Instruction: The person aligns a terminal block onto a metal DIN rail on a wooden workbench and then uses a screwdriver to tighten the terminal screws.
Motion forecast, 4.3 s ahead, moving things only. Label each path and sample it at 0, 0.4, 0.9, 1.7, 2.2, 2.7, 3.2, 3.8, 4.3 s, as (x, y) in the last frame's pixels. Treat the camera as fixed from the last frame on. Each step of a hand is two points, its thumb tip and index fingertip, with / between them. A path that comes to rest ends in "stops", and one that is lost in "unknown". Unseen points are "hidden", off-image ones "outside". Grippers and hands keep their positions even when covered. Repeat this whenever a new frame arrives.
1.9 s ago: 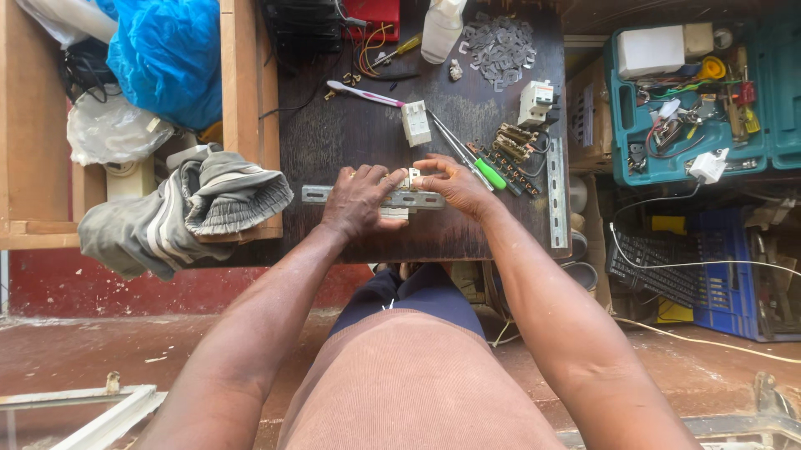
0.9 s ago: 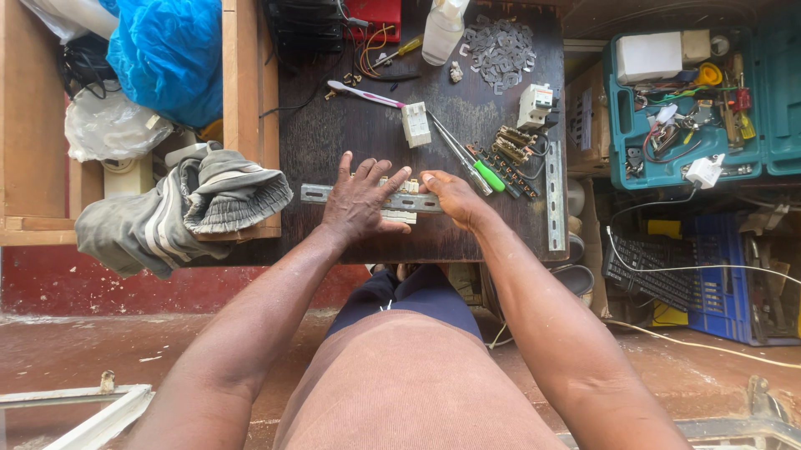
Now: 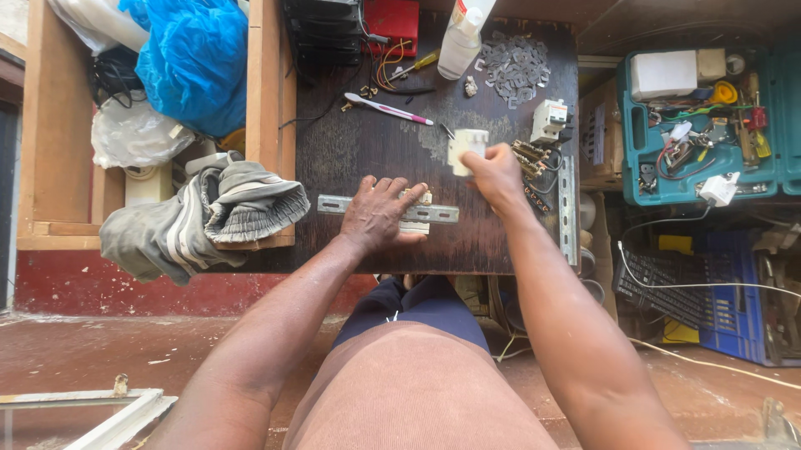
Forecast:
wide white circuit breaker: (468, 151) (473, 209) (463, 219) (463, 217) (463, 214) (463, 207) (453, 208) (441, 208) (441, 209)
right hand: (464, 157)/(478, 157) (468, 213)/(479, 205) (452, 246)/(483, 196) (454, 243)/(471, 189) (455, 241)/(472, 185) (455, 234)/(470, 181) (445, 235)/(458, 178) (436, 237)/(447, 179) (436, 238)/(447, 181)

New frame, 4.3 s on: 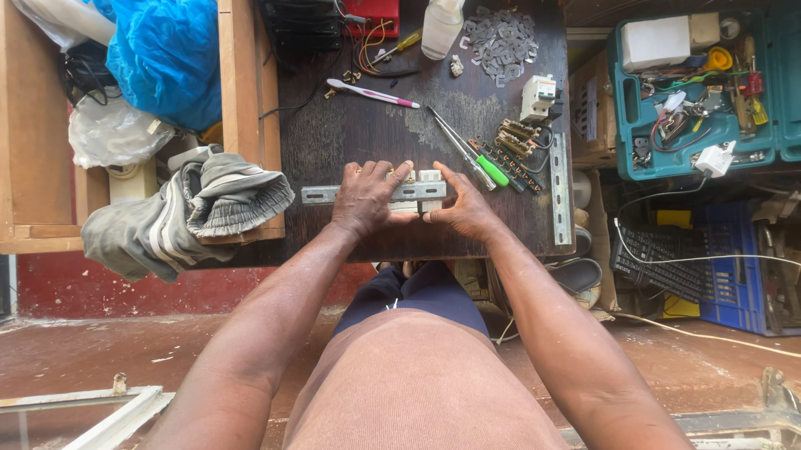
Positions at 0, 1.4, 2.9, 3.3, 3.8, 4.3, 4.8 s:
left hand: (416, 221)/(407, 165) (420, 225)/(408, 166) (417, 217)/(405, 163) (415, 227)/(405, 166) (405, 221)/(379, 158) (401, 226)/(379, 159) (363, 207)/(333, 165)
right hand: (427, 221)/(435, 163) (416, 222)/(438, 162) (415, 221)/(429, 164) (443, 203)/(440, 170) (438, 180)/(432, 176) (439, 180)/(430, 195) (448, 163)/(450, 166)

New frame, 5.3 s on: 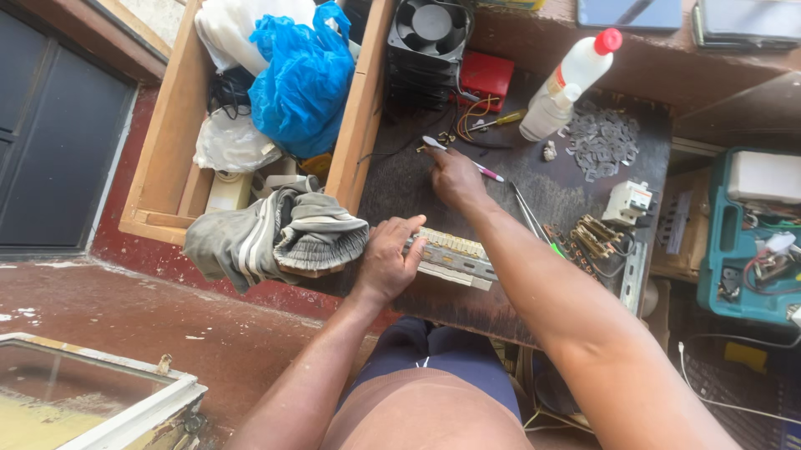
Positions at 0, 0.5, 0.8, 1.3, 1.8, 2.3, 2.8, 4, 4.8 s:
wide white circuit breaker: (481, 267) (479, 247) (487, 257) (495, 274) stops
small brass clip: hidden (434, 160) (490, 223) (497, 236) (495, 233) (509, 236) (502, 243) (490, 243) (492, 244)
left hand: (422, 241)/(422, 219) (419, 237)/(419, 217) (447, 228)/(451, 215) (492, 241)/(496, 234) (485, 236)/(492, 231) (450, 217)/(461, 208) (456, 244)/(466, 232) (479, 283)/(471, 229) (481, 282)/(471, 229)
right hand: (435, 167)/(428, 149) (440, 166)/(442, 160) (493, 218)/(491, 219) (507, 237)/(502, 236) (503, 235)/(497, 225) (518, 232)/(517, 227) (513, 237)/(508, 233) (493, 239)/(493, 237) (493, 239)/(492, 239)

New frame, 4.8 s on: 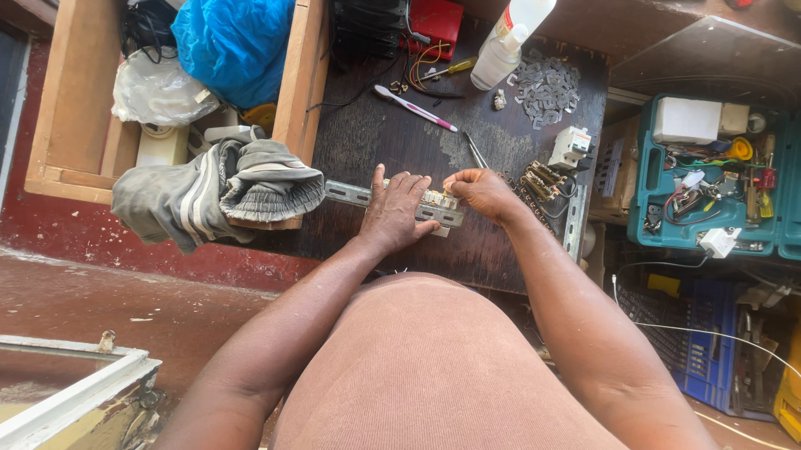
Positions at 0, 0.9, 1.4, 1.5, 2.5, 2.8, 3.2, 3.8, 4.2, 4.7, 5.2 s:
small brass clip: (447, 193) (450, 189) (449, 186) (450, 187) (484, 229) (472, 242) hidden hidden hidden hidden (472, 226)
left hand: (438, 229)/(426, 177) (439, 227)/(426, 174) (438, 227)/(425, 173) (438, 227)/(425, 174) (431, 240)/(429, 181) (426, 239)/(427, 183) (426, 240)/(436, 187) (424, 239)/(434, 186) (425, 238)/(433, 186) (432, 240)/(440, 180) (441, 236)/(452, 190)
right hand: (448, 187)/(447, 187) (455, 182)/(452, 181) (453, 182)/(445, 178) (456, 181)/(447, 179) (489, 227)/(480, 220) (477, 242)/(470, 233) (441, 235)/(443, 231) (439, 231)/(439, 234) (440, 228)/(437, 233) (453, 234)/(451, 235) (473, 230)/(471, 212)

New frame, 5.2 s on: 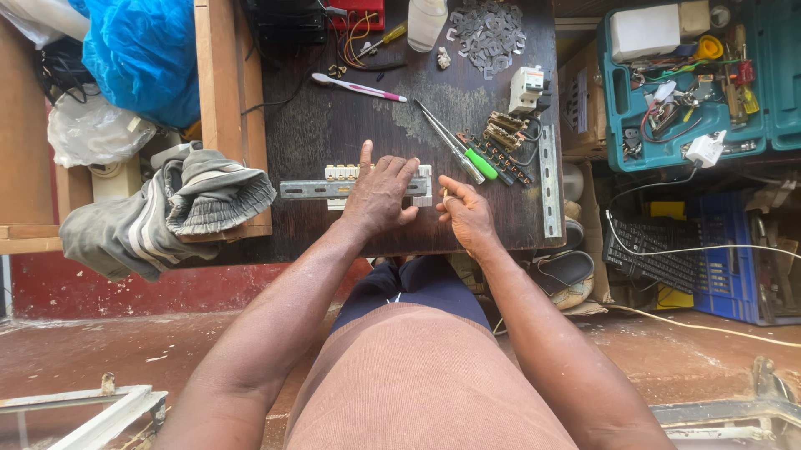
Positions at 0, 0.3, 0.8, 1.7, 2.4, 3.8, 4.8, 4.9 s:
wide white circuit breaker: (423, 186) (425, 185) (426, 184) (426, 185) (426, 185) (410, 187) stops
small brass clip: (444, 194) (443, 190) (434, 184) (431, 176) (430, 171) hidden hidden hidden
left hand: (414, 211)/(414, 161) (422, 211)/(419, 160) (423, 211)/(421, 160) (421, 210)/(422, 159) (421, 210)/(422, 160) (392, 192)/(353, 149) (397, 209)/(354, 148) (396, 209)/(354, 150)
right hand: (446, 198)/(441, 180) (442, 193)/(446, 174) (436, 187)/(436, 174) (431, 182)/(439, 178) (440, 171)/(434, 160) (408, 215)/(418, 155) (406, 216)/(410, 159) (408, 217)/(410, 163)

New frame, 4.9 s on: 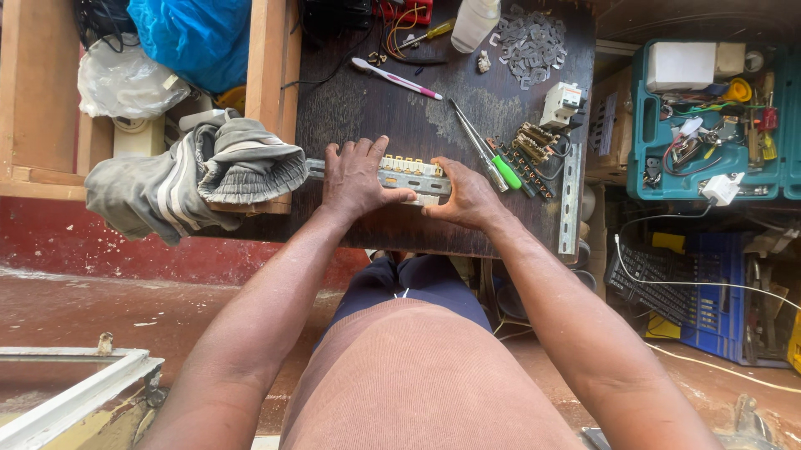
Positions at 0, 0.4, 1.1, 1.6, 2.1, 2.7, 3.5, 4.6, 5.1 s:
left hand: (417, 204)/(383, 139) (415, 205)/(386, 139) (412, 209)/(380, 138) (401, 173)/(375, 136) (399, 177)/(374, 135) (406, 187)/(390, 144) (405, 186)/(390, 144) (377, 166)/(379, 128) (388, 154)/(397, 125)
right hand: (427, 214)/(436, 160) (425, 216)/(437, 160) (423, 217)/(437, 160) (427, 219)/(438, 163) (426, 217)/(437, 163) (423, 217)/(439, 156) (422, 217)/(437, 155) (529, 124)/(546, 111) (548, 102)/(575, 97)

